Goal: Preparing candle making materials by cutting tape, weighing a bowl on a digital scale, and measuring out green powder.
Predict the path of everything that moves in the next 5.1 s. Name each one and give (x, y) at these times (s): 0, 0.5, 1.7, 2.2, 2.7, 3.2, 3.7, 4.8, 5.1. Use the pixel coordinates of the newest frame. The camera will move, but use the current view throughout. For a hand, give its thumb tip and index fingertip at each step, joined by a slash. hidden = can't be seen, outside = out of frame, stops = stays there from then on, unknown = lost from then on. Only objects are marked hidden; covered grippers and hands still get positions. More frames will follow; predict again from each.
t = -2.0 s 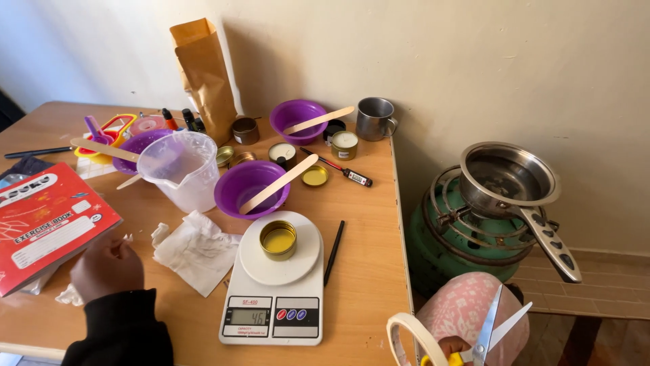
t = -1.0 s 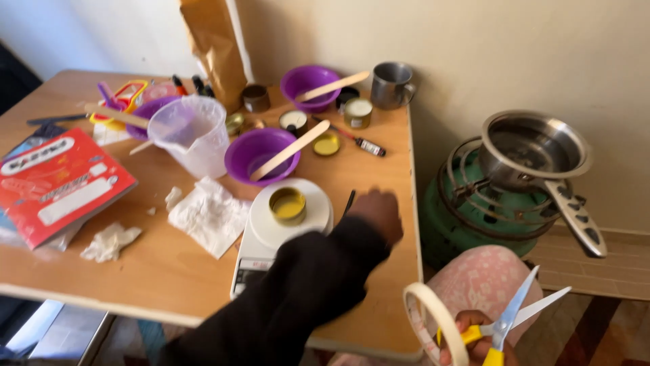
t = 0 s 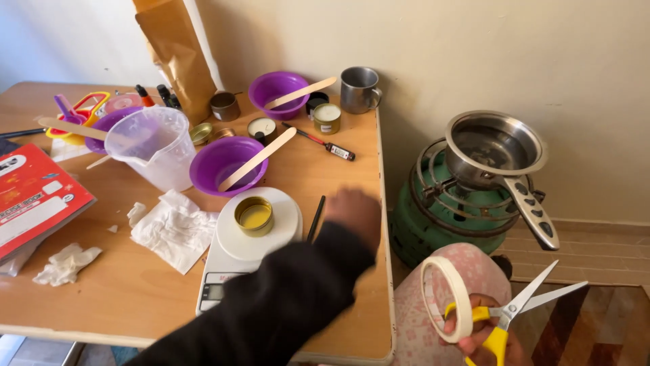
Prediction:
yellow-handled scissors: (509, 312) (449, 307) (425, 336) (447, 338) (429, 345) (425, 347) (383, 288) (383, 306) (380, 308)
roll of masking tape: (445, 298) (383, 295) (355, 304) (347, 300) (353, 309) (337, 292) (344, 250) (349, 257) (344, 250)
gold tin lid: (313, 195) (338, 283) stops
left hand: (369, 214)/(367, 215) (363, 327)/(352, 296) (377, 338)/(373, 344) (374, 340)/(365, 337) (379, 342)/(373, 344) (360, 328)/(357, 326) (364, 285)/(362, 293) (365, 291)/(356, 300) (367, 274)/(348, 288)
right hand: (464, 342)/(454, 318) (401, 338)/(413, 303) (393, 339)/(404, 330) (427, 351)/(424, 338) (413, 347)/(406, 353) (390, 323)/(411, 336) (382, 267)/(387, 261) (381, 296)/(388, 292) (379, 287)/(387, 284)

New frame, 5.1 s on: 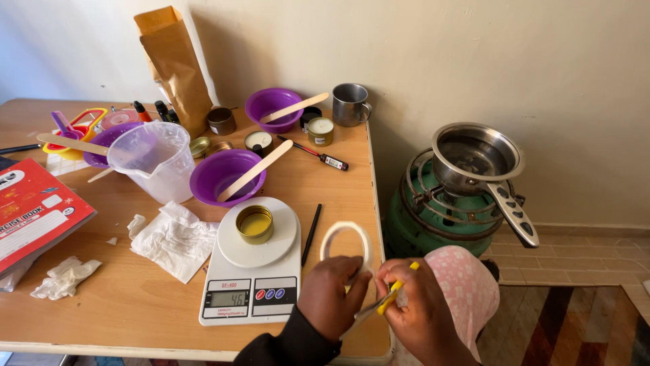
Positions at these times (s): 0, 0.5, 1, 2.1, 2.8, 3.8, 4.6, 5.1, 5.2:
yellow-handled scissors: (382, 303) (377, 294) (373, 293) (369, 302) (426, 289) (478, 281) (407, 249) (381, 241) (383, 242)
roll of masking tape: (345, 251) (346, 245) (350, 253) (336, 238) (356, 275) (302, 295) hidden hidden hidden
left hand: (367, 274)/(350, 287) (367, 275)/(359, 283) (356, 283)/(365, 253) (350, 266)/(345, 270) (368, 310)/(360, 293) (340, 298)/(324, 295) (287, 333)/(293, 339) (299, 335)/(307, 333) (297, 329)/(306, 331)
right hand: (379, 285)/(387, 280) (377, 273)/(380, 265) (372, 276)/(376, 266) (370, 276)/(374, 274) (400, 277)/(418, 261) (421, 296)/(450, 281) (380, 277)/(394, 262) (363, 262)/(374, 249) (362, 267)/(378, 254)

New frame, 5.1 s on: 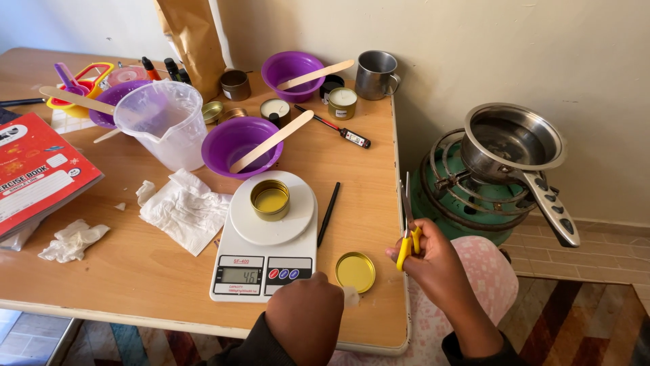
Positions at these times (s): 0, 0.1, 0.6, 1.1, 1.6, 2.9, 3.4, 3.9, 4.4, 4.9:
yellow-handled scissors: (409, 230) (412, 231) (421, 295) (410, 308) (431, 280) (426, 276) (424, 329) (401, 326) (426, 291) (391, 245)
left hand: (314, 320)/(323, 319) (313, 314)/(322, 317) (324, 289)/(330, 293) (336, 290)/(350, 295) (344, 299)/(355, 296) (335, 314)/(347, 311) (352, 304)/(348, 304) (349, 309)/(349, 314) (348, 315)/(343, 316) (317, 292)/(326, 293)
right hand: (388, 251)/(400, 237) (387, 256)/(404, 243) (374, 312)/(400, 294) (365, 324)/(382, 303) (396, 304)/(397, 290) (382, 283)/(401, 269) (377, 313)/(406, 298) (388, 305)/(387, 314) (392, 289)/(405, 275) (374, 262)/(380, 256)

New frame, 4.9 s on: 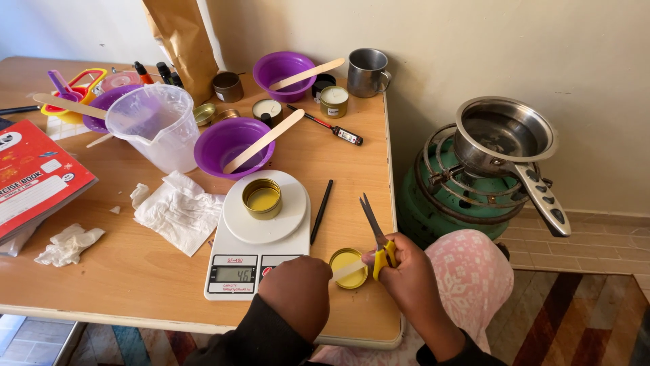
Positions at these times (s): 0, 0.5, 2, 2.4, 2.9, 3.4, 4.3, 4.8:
yellow-handled scissors: (382, 242) (385, 236) (374, 234) (418, 245) (362, 257) (376, 246) (366, 243) (363, 247)
left hand: (310, 291)/(320, 292) (318, 288)/(323, 291) (329, 283)/(329, 285) (330, 286)/(330, 293) (331, 288)/(330, 293) (331, 286)/(331, 291) (325, 304)/(319, 277) (326, 309)/(317, 320)
right hand: (366, 259)/(372, 253) (370, 251)/(376, 243) (373, 255)/(378, 233) (392, 252)/(405, 241) (375, 281)/(366, 255) (381, 265)/(380, 252) (369, 261)/(368, 247) (378, 269)/(367, 248)

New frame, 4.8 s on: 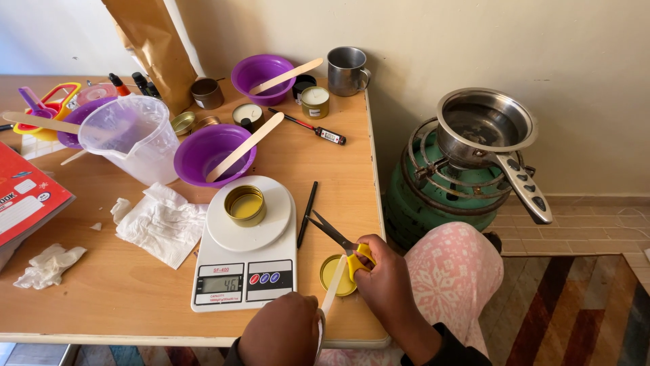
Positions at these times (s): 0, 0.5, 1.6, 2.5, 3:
left hand: (316, 313)/(308, 324) (311, 315)/(321, 305) (322, 324)/(323, 324) (347, 324)/(338, 332) (351, 324)/(336, 321)
right hand: (366, 270)/(354, 249) (353, 260)/(354, 247) (363, 267)/(355, 245) (355, 260)/(360, 243) (354, 258)/(360, 244)

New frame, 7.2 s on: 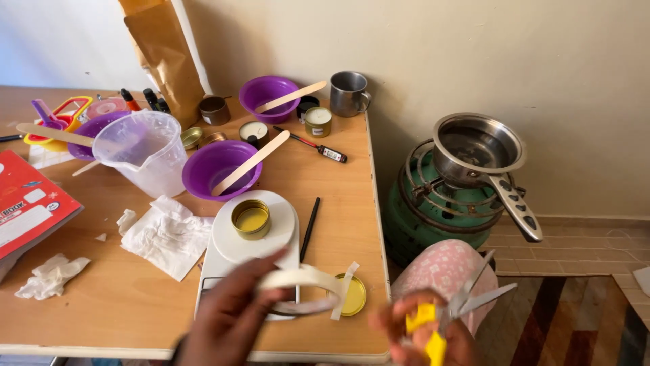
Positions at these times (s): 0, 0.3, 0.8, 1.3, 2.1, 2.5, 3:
yellow-handled scissors: (447, 314) (437, 314) (424, 315) (417, 333) (407, 248) (391, 272) (382, 274)
roll of masking tape: (302, 291) (367, 312) (374, 335) (388, 341) (357, 217) stops
strip of masking tape: (344, 291) (344, 291) (344, 291) (344, 291) (347, 286) (357, 287) (356, 283)
left hand: (275, 291)/(280, 251) (365, 318)/(365, 301) (374, 334)/(381, 352) (385, 328)/(337, 356) (368, 331)/(333, 266) (362, 316)/(342, 269) (351, 317)/(352, 318)
right hand: (406, 345)/(398, 314) (389, 318)/(405, 306) (389, 332)/(395, 316) (391, 353)/(389, 327) (383, 257)/(389, 253) (373, 288)/(377, 274) (385, 304)/(377, 277)

